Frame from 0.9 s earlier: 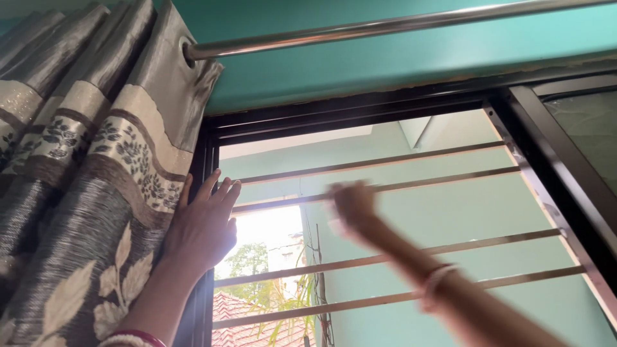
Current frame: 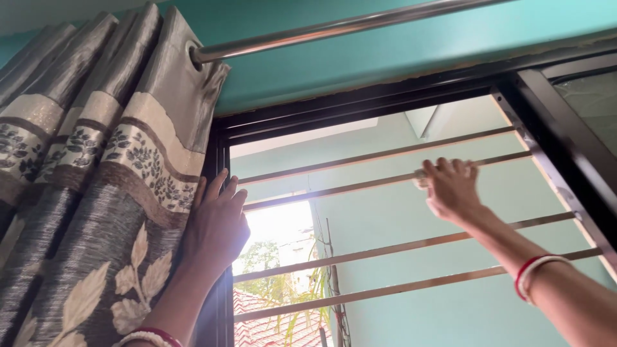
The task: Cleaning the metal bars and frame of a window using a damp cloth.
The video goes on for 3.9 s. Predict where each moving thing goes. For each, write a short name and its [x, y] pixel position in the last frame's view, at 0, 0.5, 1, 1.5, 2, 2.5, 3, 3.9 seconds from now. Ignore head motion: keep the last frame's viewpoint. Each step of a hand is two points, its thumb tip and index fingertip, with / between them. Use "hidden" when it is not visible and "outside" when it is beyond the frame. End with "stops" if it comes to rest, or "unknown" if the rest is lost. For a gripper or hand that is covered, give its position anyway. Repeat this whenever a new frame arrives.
small white cleaning cloth: [429, 177] [354, 191] [275, 206] [473, 152] [386, 153] [365, 162] [344, 171] [294, 175]
left hand: [240, 211]/[242, 193] [238, 199]/[238, 193] [243, 212]/[242, 209] [247, 223]/[248, 211] [247, 223]/[248, 211] [242, 196]/[238, 180] [244, 207]/[246, 196] [244, 205]/[243, 198]
right hand: [428, 188]/[419, 166] [226, 230]/[228, 207] [289, 206]/[278, 200] [477, 156]/[466, 149] [387, 151]/[383, 138] [231, 200]/[233, 178] [351, 179]/[344, 165] [300, 193]/[284, 169]

